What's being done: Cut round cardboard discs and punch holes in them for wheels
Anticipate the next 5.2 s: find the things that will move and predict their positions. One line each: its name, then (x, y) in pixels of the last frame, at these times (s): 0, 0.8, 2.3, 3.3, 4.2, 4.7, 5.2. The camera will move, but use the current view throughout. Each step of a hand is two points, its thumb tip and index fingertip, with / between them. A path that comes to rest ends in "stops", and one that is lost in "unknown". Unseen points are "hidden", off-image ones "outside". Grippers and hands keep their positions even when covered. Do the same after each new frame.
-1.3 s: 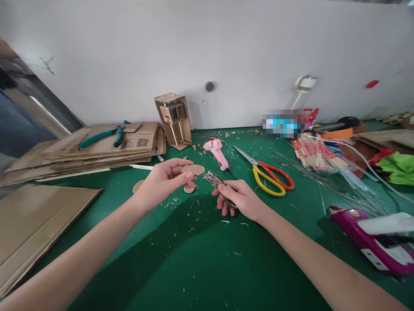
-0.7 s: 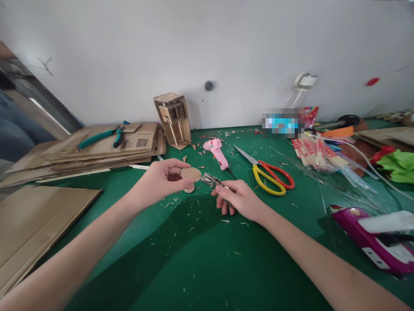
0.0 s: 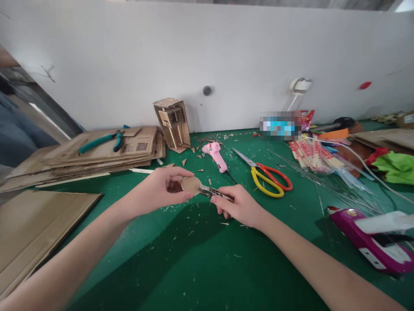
round cardboard disc: (191, 185) (194, 187) (198, 193) (204, 190) (205, 192) (204, 192) (204, 188)
left hand: (195, 195)/(197, 180) (197, 200)/(199, 182) (200, 207)/(201, 187) (199, 193)/(195, 197) (202, 196)/(194, 202) (202, 197)/(195, 201) (201, 194)/(200, 194)
right hand: (212, 197)/(218, 209) (210, 199)/(217, 210) (211, 203)/(226, 213) (215, 198)/(226, 200) (226, 185)/(228, 199) (224, 187)/(228, 199) (226, 182)/(227, 198)

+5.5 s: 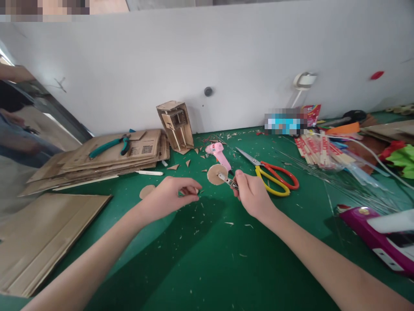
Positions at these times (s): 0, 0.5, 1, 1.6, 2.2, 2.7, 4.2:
metal hole punch pliers: (230, 183) (224, 190) (224, 192) (224, 192) (222, 186) (223, 188) (230, 195)
scissors with yellow and red handles: (265, 170) (265, 170) (265, 170) (265, 170) (265, 170) (265, 170) (264, 158)
round cardboard disc: (217, 175) (210, 184) (211, 185) (211, 187) (151, 174) (150, 190) hidden
round cardboard disc: (148, 192) (148, 192) (148, 192) (148, 192) (148, 192) (148, 192) (185, 174)
left hand: (199, 196)/(203, 189) (209, 196)/(211, 174) (204, 189)/(212, 182) (207, 189)/(210, 192) (153, 176)/(152, 177) (153, 194)/(146, 189) (193, 173)/(189, 172)
right hand: (238, 170)/(237, 191) (229, 178)/(232, 198) (220, 195)/(232, 198) (219, 194)/(233, 201) (219, 188)/(231, 196) (222, 189)/(229, 193) (268, 172)/(273, 170)

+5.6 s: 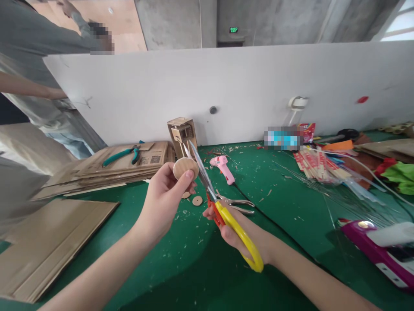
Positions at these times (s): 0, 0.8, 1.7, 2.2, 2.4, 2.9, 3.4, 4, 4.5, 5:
left hand: (193, 172)/(189, 175) (196, 174)/(192, 180) (196, 175)/(196, 179) (195, 175)/(192, 180) (193, 172)/(194, 172) (191, 171)/(190, 177) (194, 172)/(195, 176) (194, 173)/(195, 179) (193, 175)/(194, 183) (192, 174)/(187, 184)

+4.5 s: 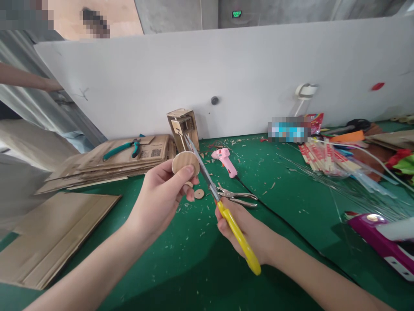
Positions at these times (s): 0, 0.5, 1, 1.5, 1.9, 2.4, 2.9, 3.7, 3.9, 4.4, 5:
scissors with yellow and red handles: (218, 200) (217, 198) (220, 197) (218, 200) (219, 200) (219, 200) (217, 204) (221, 198) (222, 197) (222, 191) (224, 186)
round cardboard disc: (186, 165) (183, 165) (183, 159) (181, 160) (184, 162) (183, 163) (182, 164) (183, 163) (182, 162) (185, 162) (194, 143)
left hand: (194, 167)/(194, 175) (192, 166)/(187, 177) (193, 161)/(194, 167) (191, 161)/(193, 166) (193, 163)/(195, 169) (192, 164)/(194, 172) (191, 164)/(194, 172) (192, 164)/(191, 173) (191, 162)/(189, 173) (193, 164)/(189, 172) (204, 144)/(202, 149)
right hand: (214, 219)/(218, 222) (211, 217)/(222, 224) (216, 228)/(213, 216) (214, 232)/(212, 215) (217, 233)/(213, 221) (214, 236)/(211, 215) (212, 241)/(211, 223) (215, 217)/(221, 214) (216, 213)/(224, 213) (217, 205)/(227, 210) (220, 202)/(216, 206)

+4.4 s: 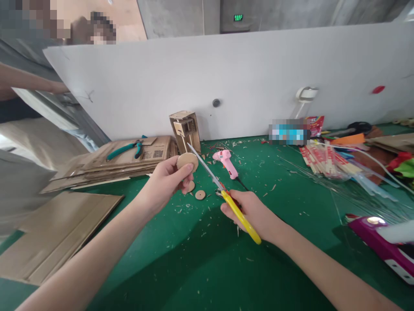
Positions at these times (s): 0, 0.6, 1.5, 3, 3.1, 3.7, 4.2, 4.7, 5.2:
scissors with yellow and red handles: (223, 192) (225, 187) (222, 180) (225, 183) stops
round cardboard disc: (188, 163) (197, 145) (196, 144) (197, 147) (197, 146) (197, 144) (194, 146) (196, 147) (199, 149)
left hand: (196, 165)/(191, 173) (206, 146)/(204, 150) (204, 144)/(202, 150) (206, 148)/(203, 155) (206, 147)/(202, 155) (204, 147)/(201, 153) (204, 148)/(199, 154) (206, 148)/(202, 154) (208, 151)/(205, 157)
right hand: (219, 206)/(227, 211) (221, 203)/(217, 206) (218, 189)/(218, 202) (217, 192)/(225, 204) (218, 192)/(226, 205) (226, 196)/(224, 205) (225, 199)/(221, 202) (220, 201)/(220, 199) (221, 199)/(223, 203)

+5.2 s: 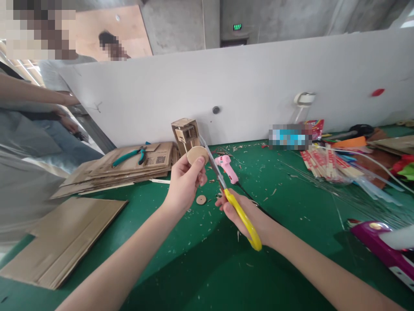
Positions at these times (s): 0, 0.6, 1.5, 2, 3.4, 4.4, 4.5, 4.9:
right hand: (219, 204)/(222, 208) (221, 199)/(227, 213) (221, 199)/(234, 210) (223, 203)/(223, 210) (219, 207)/(220, 208) (219, 201)/(223, 217) (219, 201)/(225, 218) (218, 201)/(226, 212)

